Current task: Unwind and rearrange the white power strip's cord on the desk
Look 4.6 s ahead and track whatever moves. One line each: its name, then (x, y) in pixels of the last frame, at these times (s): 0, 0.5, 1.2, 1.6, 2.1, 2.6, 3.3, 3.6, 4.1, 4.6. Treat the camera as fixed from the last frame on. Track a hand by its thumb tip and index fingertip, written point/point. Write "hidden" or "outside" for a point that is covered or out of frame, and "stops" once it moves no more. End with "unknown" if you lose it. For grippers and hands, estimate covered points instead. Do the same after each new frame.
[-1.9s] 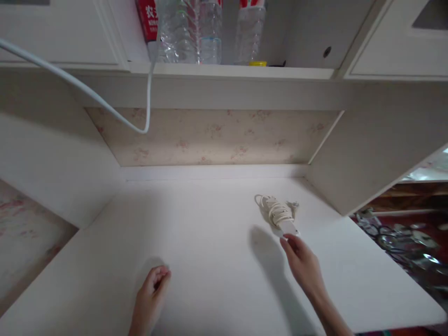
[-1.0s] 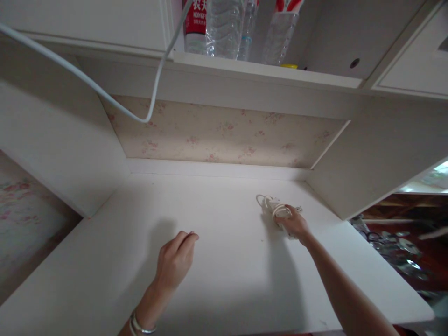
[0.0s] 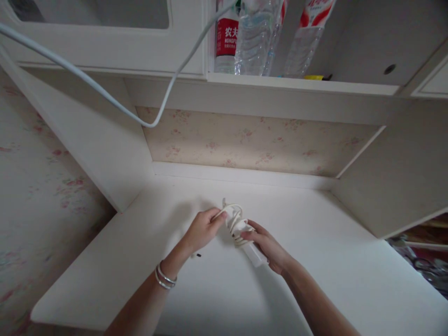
white power strip with cord: (246, 240) (255, 227) (250, 268) (284, 237) (283, 248) (259, 222) (273, 246) (275, 237) (292, 212) (287, 261)
left hand: (225, 214)/(222, 225) (209, 214)/(206, 222) (179, 171)/(180, 180) (167, 177)/(167, 188) unknown
right hand: (244, 233)/(240, 223) (264, 238)/(254, 213) (264, 307)/(251, 232) (281, 249)/(293, 215) (296, 279)/(272, 245) (259, 232)/(254, 221) (285, 271)/(265, 238) (284, 253)/(270, 230) (285, 219)/(288, 202) (312, 289)/(279, 254)

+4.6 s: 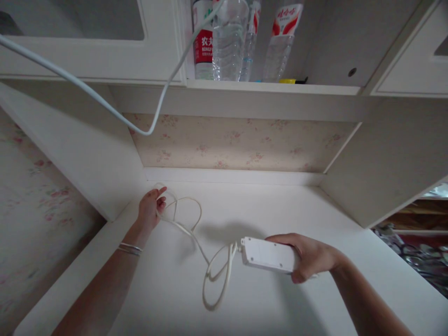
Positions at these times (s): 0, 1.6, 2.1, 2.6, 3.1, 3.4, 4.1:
white power strip with cord: (274, 256) (291, 226) (278, 229) (274, 235) (263, 234) (267, 234) (268, 235)
left hand: (159, 191)/(161, 193) (178, 191)/(178, 201) (178, 207)/(181, 221) (171, 206)/(180, 201) (219, 208)/(221, 219) (213, 236)/(213, 236) (208, 234)/(221, 232)
right hand: (297, 281)/(267, 250) (290, 233)/(294, 219) (281, 238)/(284, 223) (225, 222)/(227, 218) (208, 237)/(211, 239) (225, 218)/(224, 222) (204, 253)/(199, 246)

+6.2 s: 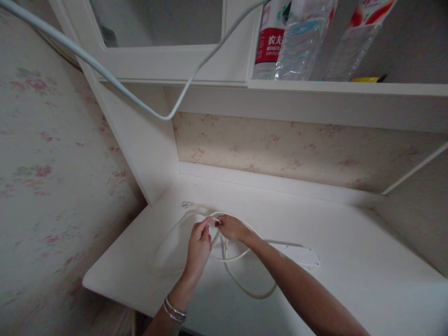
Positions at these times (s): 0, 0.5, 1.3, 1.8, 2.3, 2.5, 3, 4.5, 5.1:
white power strip with cord: (290, 255) (291, 256) (287, 257) (295, 262) (304, 262) (307, 260) (307, 264) (445, 312) (399, 287)
left hand: (209, 225)/(211, 219) (205, 224)/(206, 216) (191, 212)/(190, 205) (242, 221)/(238, 207) (225, 221)/(230, 217) (262, 228)/(255, 208) (250, 196)/(247, 207) (167, 155)/(177, 161) (185, 177)/(190, 184)
right hand: (218, 226)/(217, 227) (215, 222)/(210, 222) (231, 212)/(232, 220) (323, 156)/(309, 177) outside outside outside (356, 247)/(348, 247) (292, 234)/(283, 220)

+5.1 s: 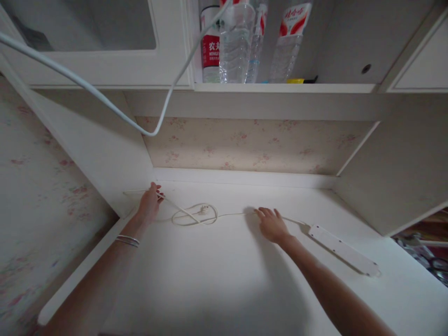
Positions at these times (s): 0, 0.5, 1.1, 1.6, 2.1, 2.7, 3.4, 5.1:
white power strip with cord: (339, 250) (336, 246) (368, 260) (381, 267) (383, 271) (352, 262) (352, 262) (332, 253)
left hand: (155, 184)/(161, 190) (180, 221)/(189, 213) (172, 198)/(168, 200) (155, 204)/(150, 207) unknown
right hand: (264, 222)/(256, 211) (221, 221)/(221, 221) (278, 204)/(276, 202) (277, 191)/(274, 191) (268, 185)/(266, 186) (240, 190)/(236, 191) (233, 223)/(232, 226) (198, 216)/(193, 228)

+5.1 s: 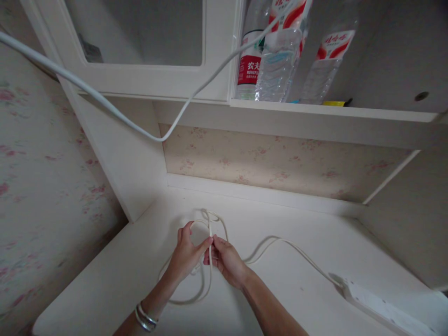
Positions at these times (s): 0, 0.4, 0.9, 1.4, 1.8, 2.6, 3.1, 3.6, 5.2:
white power strip with cord: (387, 315) (389, 315) (393, 319) (398, 322) (399, 324) (406, 327) (419, 329) (416, 330) (402, 325)
left hand: (208, 238)/(194, 223) (196, 253)/(204, 234) (198, 265)/(211, 246) (217, 241)/(221, 234) (222, 258)/(216, 271) (229, 242)/(235, 244) (232, 267)/(236, 273) (245, 302)/(245, 289) (208, 271)/(209, 268)
right hand: (214, 235)/(207, 247) (217, 242)/(213, 247) (210, 248)/(208, 259) (211, 264)/(202, 265) (223, 253)/(221, 255) (247, 252)/(252, 257) (286, 225)/(287, 231) (279, 215)/(279, 219) (368, 213)/(366, 221)

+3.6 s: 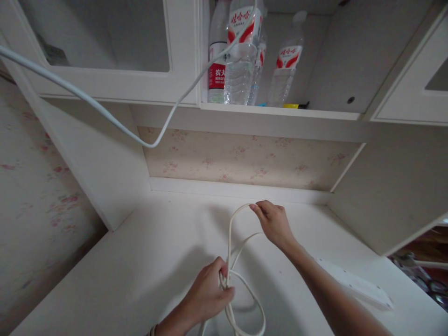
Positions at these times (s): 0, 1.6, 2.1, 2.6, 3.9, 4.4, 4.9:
white power strip with cord: (352, 283) (348, 284) (352, 285) (345, 280) (350, 283) (341, 279) (304, 274)
left hand: (226, 290)/(226, 278) (192, 268)/(194, 266) (187, 264)/(190, 264) (173, 253)/(175, 253) (210, 301)/(211, 303) (207, 297)/(210, 304) unknown
right hand: (253, 206)/(254, 210) (326, 197)/(326, 205) (329, 212)/(328, 220) (325, 227)/(325, 234) (277, 238)/(276, 237) (275, 226)/(273, 231) (257, 226)/(251, 228)

